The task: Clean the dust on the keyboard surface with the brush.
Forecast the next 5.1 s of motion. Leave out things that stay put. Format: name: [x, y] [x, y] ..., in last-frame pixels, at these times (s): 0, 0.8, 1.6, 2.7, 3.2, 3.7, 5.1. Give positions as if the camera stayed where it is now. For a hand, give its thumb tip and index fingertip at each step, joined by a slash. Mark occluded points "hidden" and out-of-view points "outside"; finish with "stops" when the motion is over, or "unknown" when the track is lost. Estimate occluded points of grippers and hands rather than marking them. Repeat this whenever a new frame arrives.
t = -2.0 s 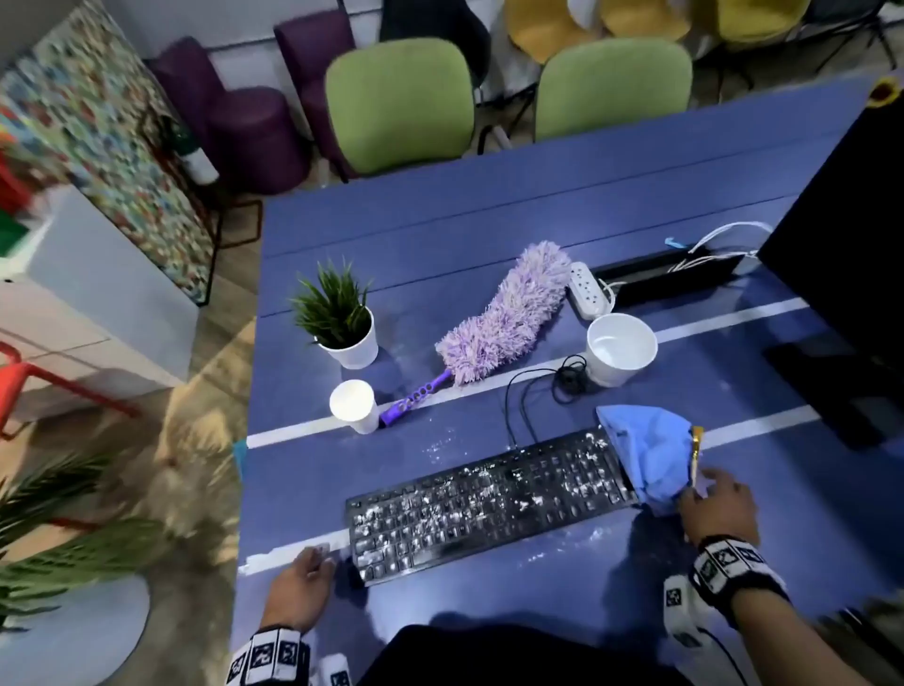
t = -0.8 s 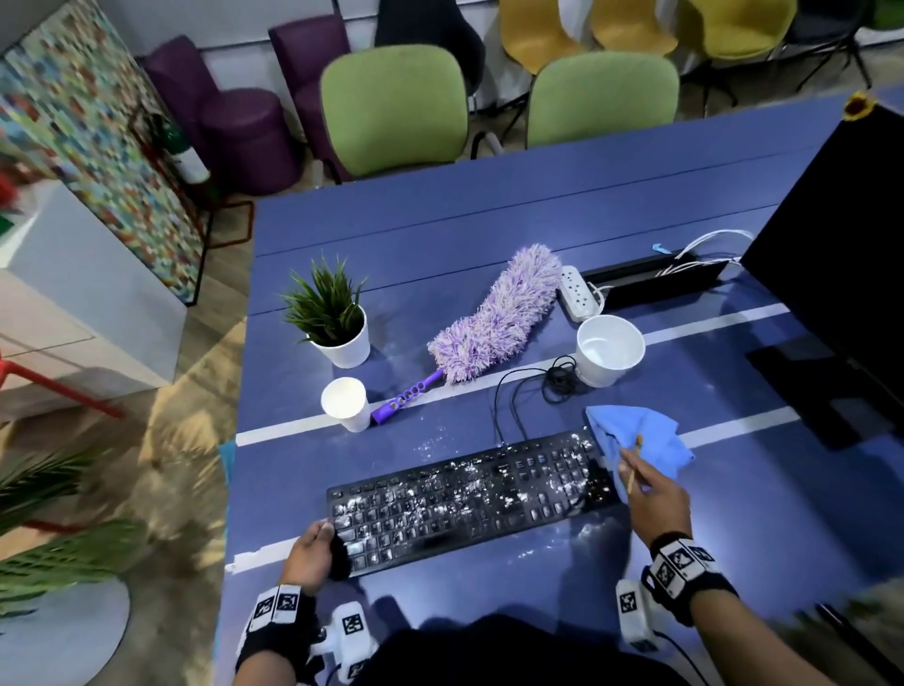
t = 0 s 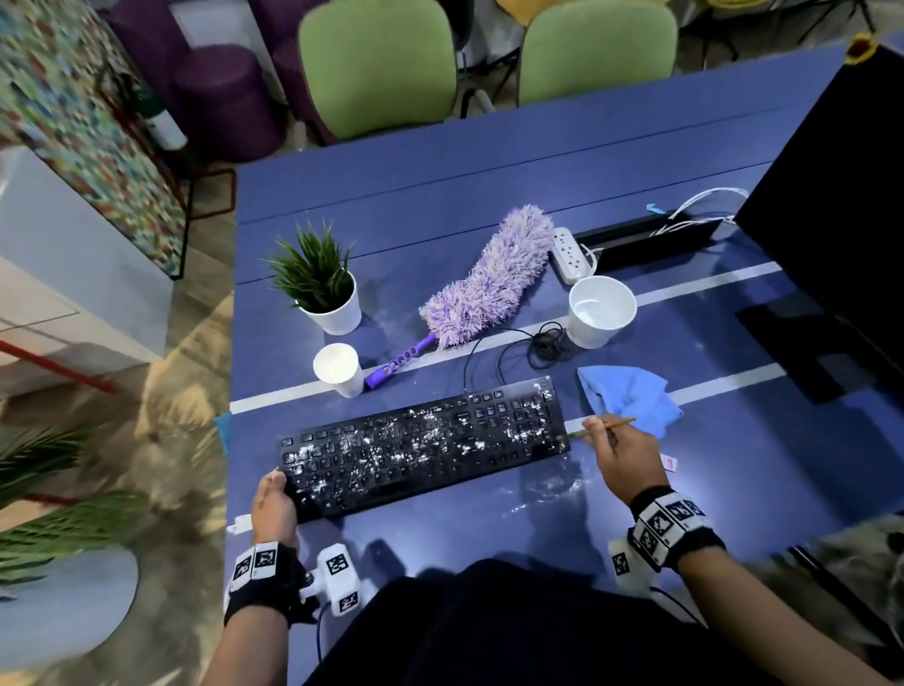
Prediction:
small wooden-handled brush: [599, 427] [593, 437] [595, 423] [565, 386] [564, 387] [582, 378] [590, 393]
left hand: [279, 483]/[290, 478] [276, 463]/[288, 471] [283, 490]/[307, 485] [275, 455]/[287, 469] [278, 457]/[291, 469] [280, 460]/[292, 473] [275, 464]/[286, 470]
right hand: [594, 419]/[587, 429] [595, 425]/[583, 441] [594, 417]/[588, 430] [565, 371]/[558, 387] [560, 376]/[553, 388] [577, 367]/[571, 382] [585, 382]/[580, 394]

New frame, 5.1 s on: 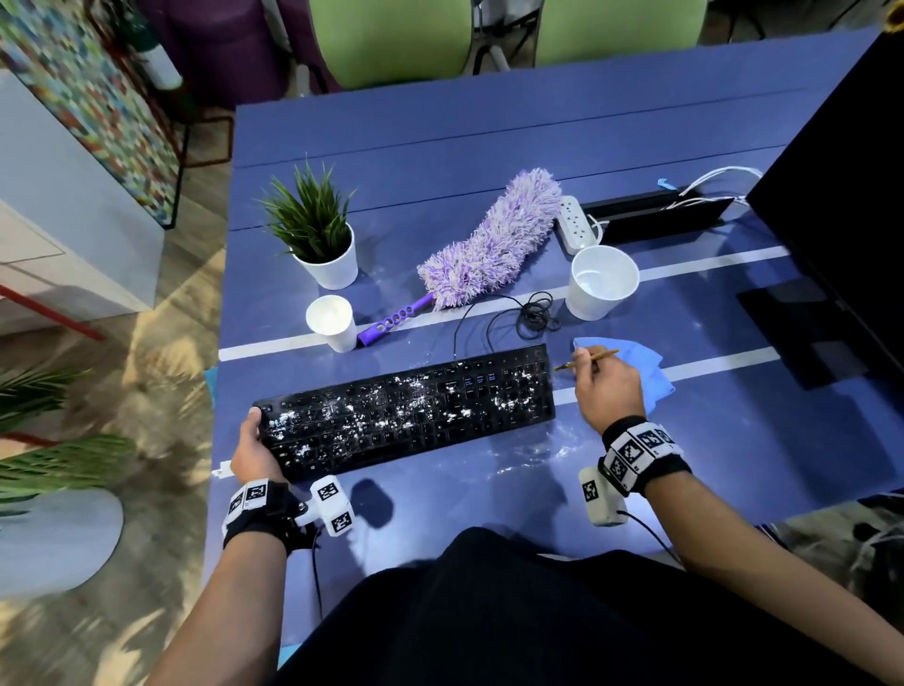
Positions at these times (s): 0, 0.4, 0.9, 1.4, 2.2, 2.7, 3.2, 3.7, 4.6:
small wooden-handled brush: [585, 361] [572, 362] [579, 384] [563, 387] [556, 390] [545, 403] [555, 405] [557, 409] [531, 397]
right hand: [581, 349]/[574, 361] [571, 349]/[566, 363] [576, 367]/[576, 389] [561, 376]/[558, 395] [553, 375]/[546, 392] [539, 394]/[530, 406] [553, 393]/[548, 408] [554, 396]/[550, 417] [525, 389]/[520, 400]

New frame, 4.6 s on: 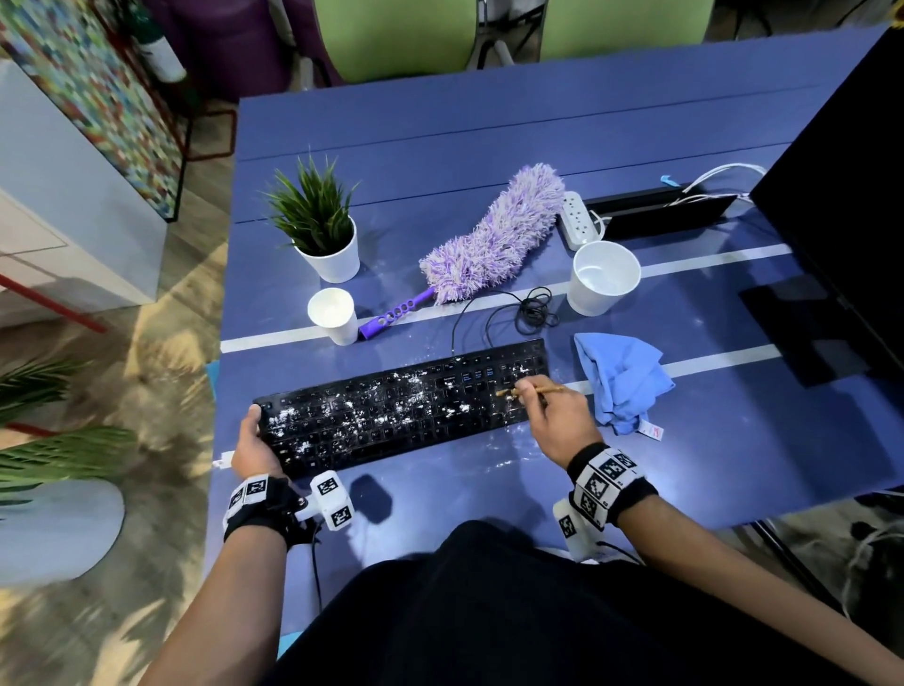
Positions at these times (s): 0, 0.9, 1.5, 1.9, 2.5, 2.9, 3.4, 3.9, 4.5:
small wooden-handled brush: [531, 390] [520, 388] [519, 389] [517, 404] [530, 393] [553, 395] [557, 397] [546, 385] [530, 386]
right hand: [525, 382]/[520, 394] [513, 381]/[512, 399] [513, 378]/[508, 393] [510, 389]/[513, 410] [524, 381]/[521, 398] [548, 379]/[549, 406] [552, 384]/[548, 407] [542, 369]/[538, 387] [522, 375]/[521, 391]

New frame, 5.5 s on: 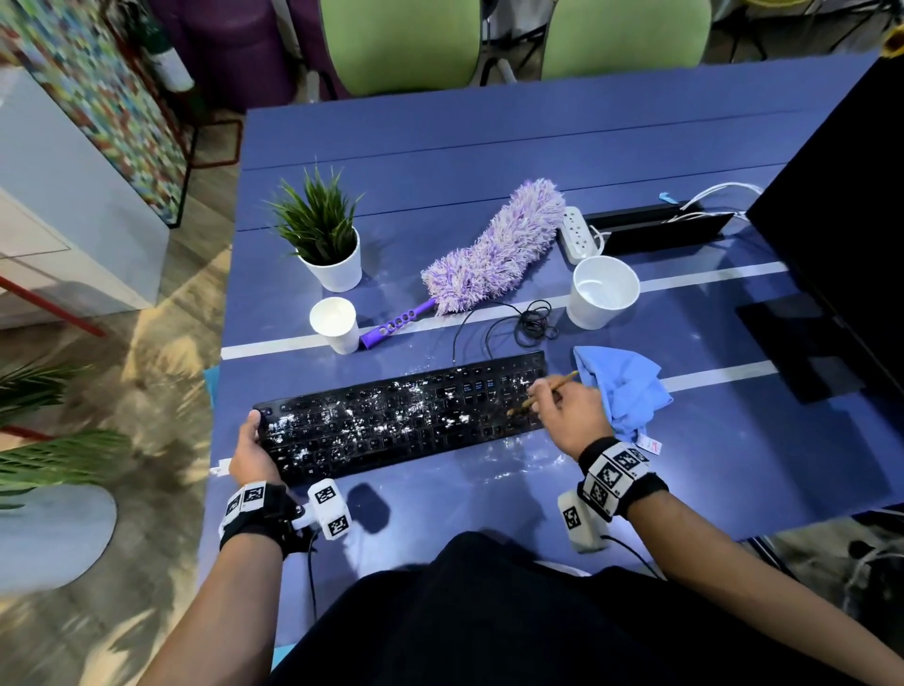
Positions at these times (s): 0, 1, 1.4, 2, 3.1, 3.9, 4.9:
small wooden-handled brush: [544, 392] [544, 375] [546, 364] [558, 394] [548, 381] [533, 387] [517, 404]
right hand: [539, 378]/[533, 399] [539, 360]/[530, 376] [543, 356]/[534, 366] [553, 380]/[554, 403] [542, 367]/[540, 386] [527, 374]/[527, 393] [510, 393]/[505, 408]

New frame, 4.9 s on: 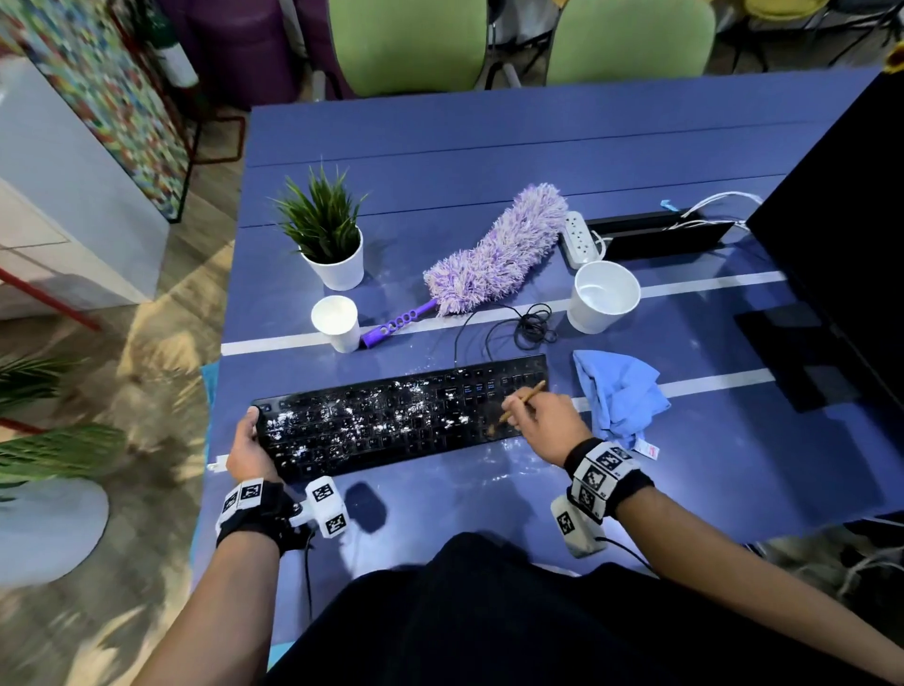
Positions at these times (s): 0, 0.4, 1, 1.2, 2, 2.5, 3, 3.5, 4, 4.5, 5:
small wooden-handled brush: [517, 406] [524, 409] [561, 381] [558, 375] [564, 398] [559, 407] [550, 413] [530, 416] [517, 416] [501, 430] [507, 417]
left hand: [260, 408]/[272, 418] [260, 411]/[273, 418] [263, 408]/[274, 415] [258, 406]/[270, 411] [256, 406]/[271, 419] [258, 440]/[271, 412] [267, 448]/[275, 416] [267, 455]/[283, 423] [267, 459]/[281, 424] stops
right hand: [511, 396]/[505, 410] [523, 391]/[522, 413] [560, 371]/[550, 382] [557, 360]/[549, 379] [561, 382]/[565, 406] [559, 395]/[548, 410] [547, 402]/[536, 412] [530, 405]/[518, 415] [514, 406]/[506, 421] [497, 420]/[488, 430] [504, 406]/[496, 418]

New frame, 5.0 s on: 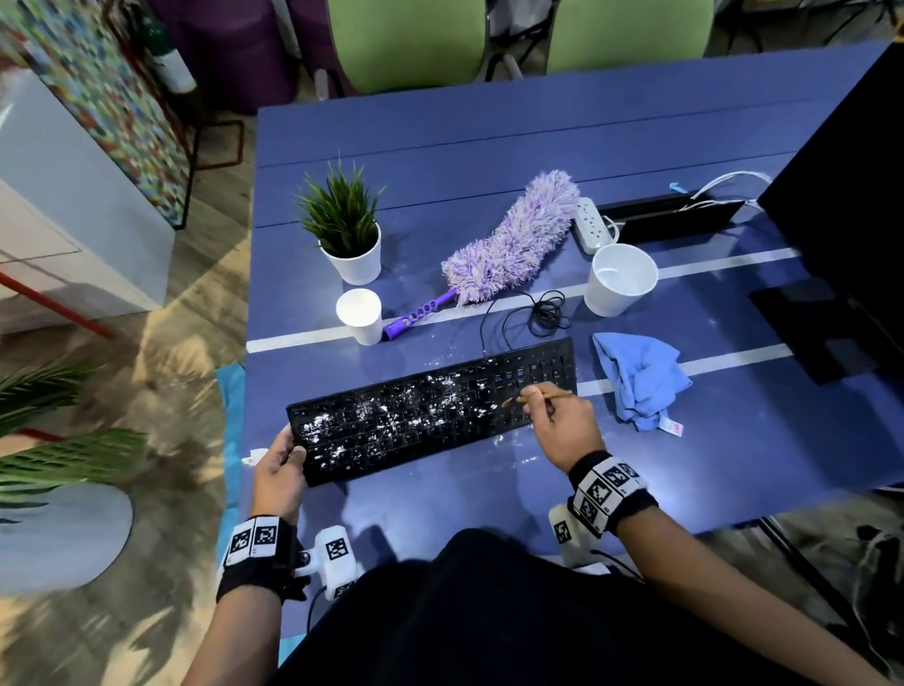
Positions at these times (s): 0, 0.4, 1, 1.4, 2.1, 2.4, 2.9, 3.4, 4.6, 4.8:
small wooden-handled brush: [537, 397] [531, 396] [527, 392] [527, 400] [517, 391] [506, 402] [520, 390] [501, 412] [535, 361] [540, 340]
right hand: [533, 386]/[525, 399] [530, 386]/[519, 393] [521, 384]/[513, 398] [522, 389]/[515, 404] [511, 381]/[504, 394] [503, 390]/[494, 401] [516, 379]/[508, 392] [497, 402]/[488, 409] [535, 347]/[521, 359] [539, 328]/[526, 337]

